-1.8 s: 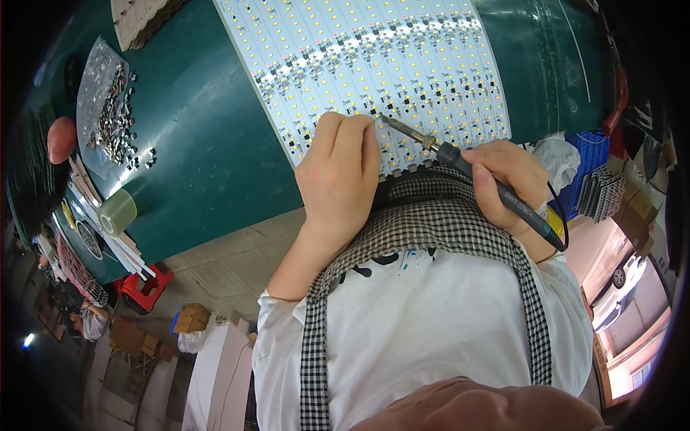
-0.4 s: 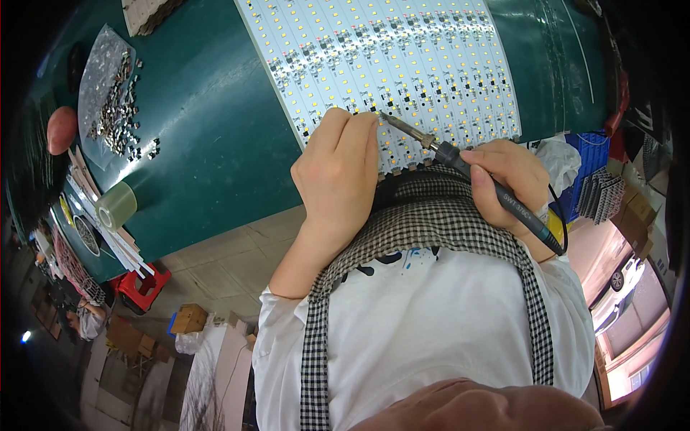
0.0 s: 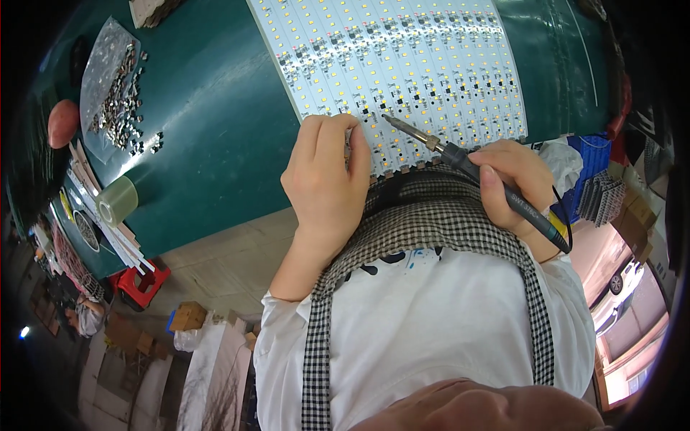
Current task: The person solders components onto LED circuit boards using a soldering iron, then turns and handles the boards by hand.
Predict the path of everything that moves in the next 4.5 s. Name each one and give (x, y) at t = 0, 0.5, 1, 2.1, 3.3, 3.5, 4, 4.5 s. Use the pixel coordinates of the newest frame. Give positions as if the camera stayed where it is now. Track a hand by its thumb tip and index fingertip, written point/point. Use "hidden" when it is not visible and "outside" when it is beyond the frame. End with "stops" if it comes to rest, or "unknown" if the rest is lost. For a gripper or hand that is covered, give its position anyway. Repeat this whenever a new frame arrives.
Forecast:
soldering iron: (470, 168) (462, 168) (460, 171) (449, 173) (427, 178) (421, 178) (413, 178) (422, 177)
short piece of solder wire: (360, 120) (368, 119) (338, 125) (339, 126) (320, 134) (318, 136) (324, 133) (309, 138)
left hand: (356, 131)/(354, 128) (362, 130)/(361, 127) (334, 135)/(332, 131) (335, 136)/(332, 133) (314, 143)/(310, 141) (313, 145)/(312, 141) (319, 146)/(316, 140) (303, 147)/(300, 143)
right hand: (479, 165)/(479, 157) (466, 163)/(465, 154) (469, 168)/(470, 160) (452, 169)/(453, 162) (431, 173)/(432, 166) (423, 171)/(423, 165) (417, 170)/(415, 164) (429, 174)/(426, 167)

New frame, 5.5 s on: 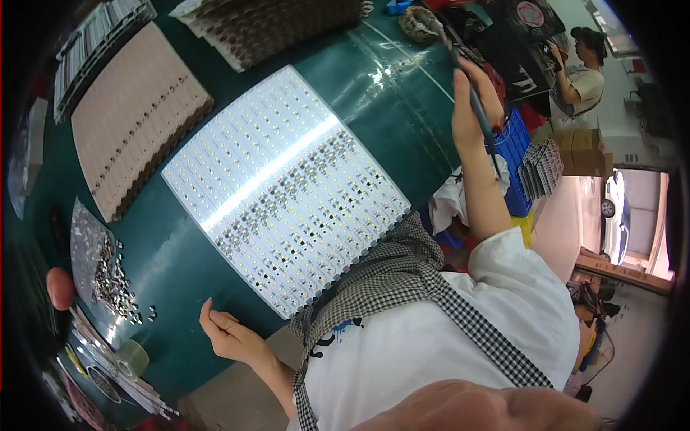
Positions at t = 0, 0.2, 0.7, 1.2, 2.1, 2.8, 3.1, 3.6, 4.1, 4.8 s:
soldering iron: (472, 95) (446, 68) (405, 141) (458, 157) (480, 121) (475, 122) (470, 119) (472, 121) (476, 124) (479, 131)
white LED circuit board with pink back: (282, 185) (282, 185) (281, 191) (280, 229) (376, 288) (382, 287) (395, 288) (370, 274) (373, 277) (389, 288)
left hand: (211, 308)/(209, 298) (216, 293)/(213, 281) (229, 259)/(228, 257) (245, 318)/(226, 311) (247, 335)/(235, 332) (253, 334)/(236, 333) (263, 343)/(250, 346) (242, 324)/(227, 321) (245, 327)/(229, 323) (265, 341)/(244, 337)
right hand: (456, 73)/(462, 62) (432, 49)/(434, 32) (386, 152)/(387, 142) (420, 181)/(438, 163) (451, 165)/(456, 121) (446, 161)/(450, 117) (452, 161)/(450, 116) (452, 163)/(452, 122) (449, 168)/(452, 125) (449, 176)/(455, 131)

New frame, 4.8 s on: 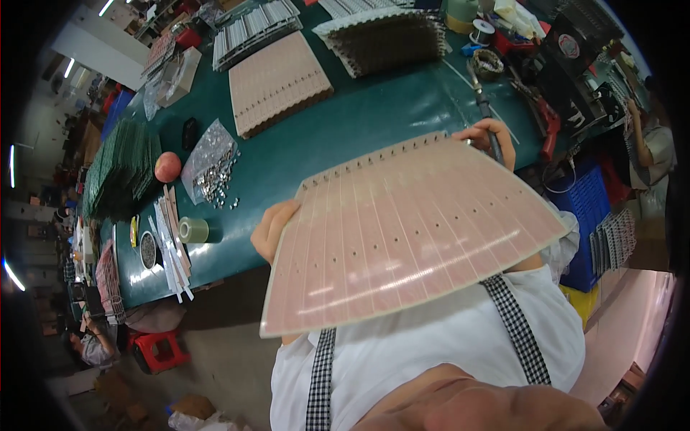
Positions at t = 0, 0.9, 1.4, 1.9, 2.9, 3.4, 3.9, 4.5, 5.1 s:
soldering iron: (489, 124) (588, 138) (644, 149) outside (419, 22) (415, 16) (327, 81) (329, 77) (323, 67)
white LED circuit board with pink back: (408, 226) (452, 176) outside outside (361, 20) (360, 19) (374, 18) stops
left hand: (306, 218)/(296, 205) (336, 181)/(334, 172) (236, 176)/(241, 159) (249, 188)/(251, 177) (218, 159)/(229, 152) (232, 122)/(234, 126) (252, 128)/(246, 127) (250, 125)/(243, 122) (239, 124)/(234, 119)
right hand: (465, 152)/(475, 126) (554, 179)/(563, 170) (619, 91)/(625, 85) (417, 1)/outside (410, 23)/(405, 16) (407, 22)/(402, 12) (334, 99)/(337, 92) (336, 93)/(337, 89) (325, 86)/(328, 80)

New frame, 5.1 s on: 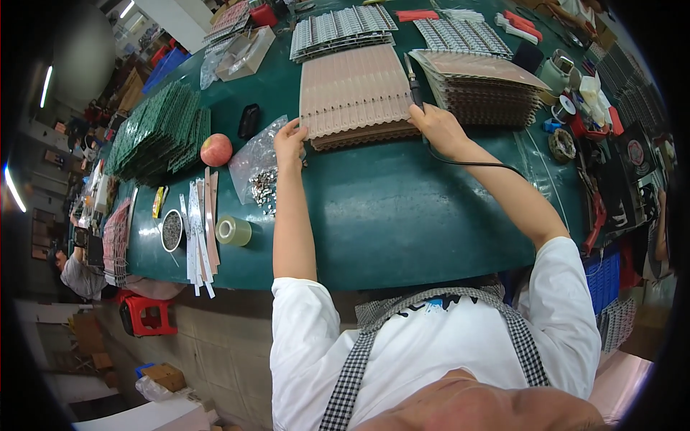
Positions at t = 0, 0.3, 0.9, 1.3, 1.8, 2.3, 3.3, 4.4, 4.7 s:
soldering iron: (417, 99) (421, 91) (524, 153) (552, 226) (557, 226) (567, 218) (561, 230) (569, 226) (599, 179)
white LED circuit board with pink back: (356, 88) (329, 86) (380, 164) (427, 258) (455, 252) (453, 245) (472, 246) (436, 232) (481, 223)
left hand: (306, 127)/(301, 119) (259, 136)/(256, 123) (260, 212)/(263, 192) (289, 261)/(303, 239) (343, 250)/(356, 242) (330, 243)/(353, 236) (351, 270)/(337, 256) (303, 250)/(286, 198) (383, 274)/(369, 227)
right hand: (414, 120)/(420, 115) (409, 112)/(416, 106) (495, 172)/(504, 162) (522, 242)/(533, 242) (534, 245)/(542, 243) (542, 231)/(552, 231) (534, 251)/(544, 245) (549, 223)/(554, 220) (585, 162)/(585, 154)

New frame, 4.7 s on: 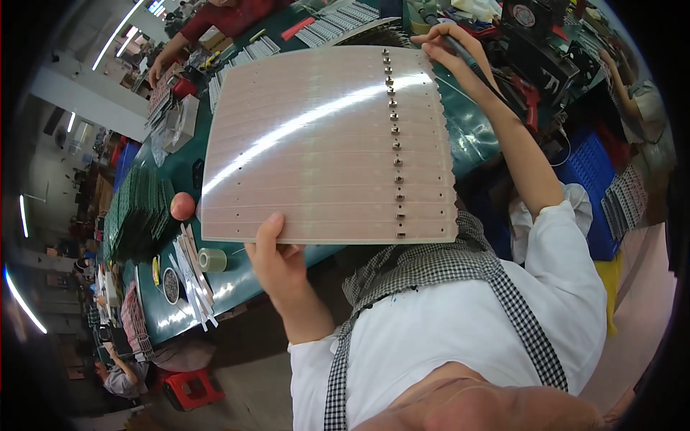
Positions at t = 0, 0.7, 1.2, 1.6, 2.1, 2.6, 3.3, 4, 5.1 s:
soldering iron: (457, 47) (423, 80) (461, 72) (459, 83) (461, 89) (456, 84) (453, 89) (478, 121) (462, 150)
white LED circuit board with pink back: (323, 142) (287, 164) (331, 177) (335, 179) (354, 191) (372, 194) (364, 196) (334, 181) (370, 161)
left hand: (275, 219)/(261, 194) (304, 193)/(299, 189) (326, 183)/(304, 160) (279, 175)/(279, 155) (279, 182)/(275, 167) (287, 178)/(276, 172) (281, 179)/(278, 172) (274, 189)/(261, 185) (329, 170)/(312, 184)
right hand: (429, 44)/(427, 39) (423, 110)/(410, 100) (450, 93)/(439, 86) (448, 107)/(440, 98) (445, 109)/(442, 101) (446, 111)/(443, 101) (442, 114)/(441, 107) (445, 127)/(460, 118) (440, 172)/(457, 162)

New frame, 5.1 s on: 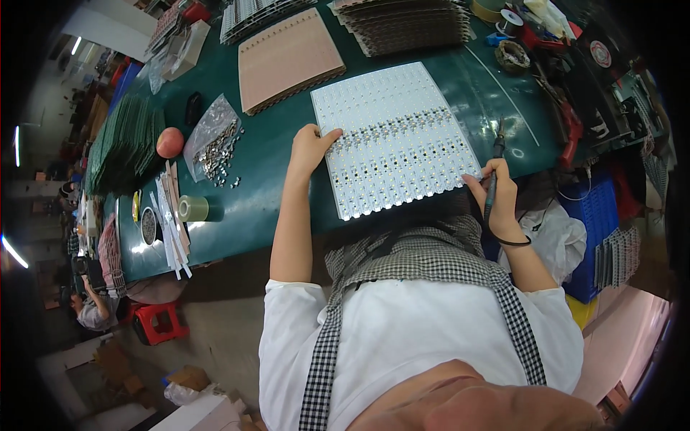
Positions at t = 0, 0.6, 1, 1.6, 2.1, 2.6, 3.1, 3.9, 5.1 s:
soldering iron: (496, 162) (487, 168) (483, 172) (525, 167) (520, 182) (513, 178) (509, 178) (513, 175) (502, 177)
left hand: (342, 132)/(320, 142) (333, 126)/(315, 140) (325, 130)/(312, 144) (248, 175)/(249, 174) (442, 166)/(444, 159) (444, 173)/(448, 161) (445, 174)/(449, 161) (444, 172)/(450, 158) (440, 171)/(440, 163)
right hand: (465, 176)/(486, 172) (461, 183)/(478, 176) (459, 186)/(474, 178) (546, 186)/(525, 162) (525, 184)/(523, 176) (516, 178)/(512, 172) (511, 177)/(509, 172) (513, 175)/(511, 169) (506, 175)/(502, 170)

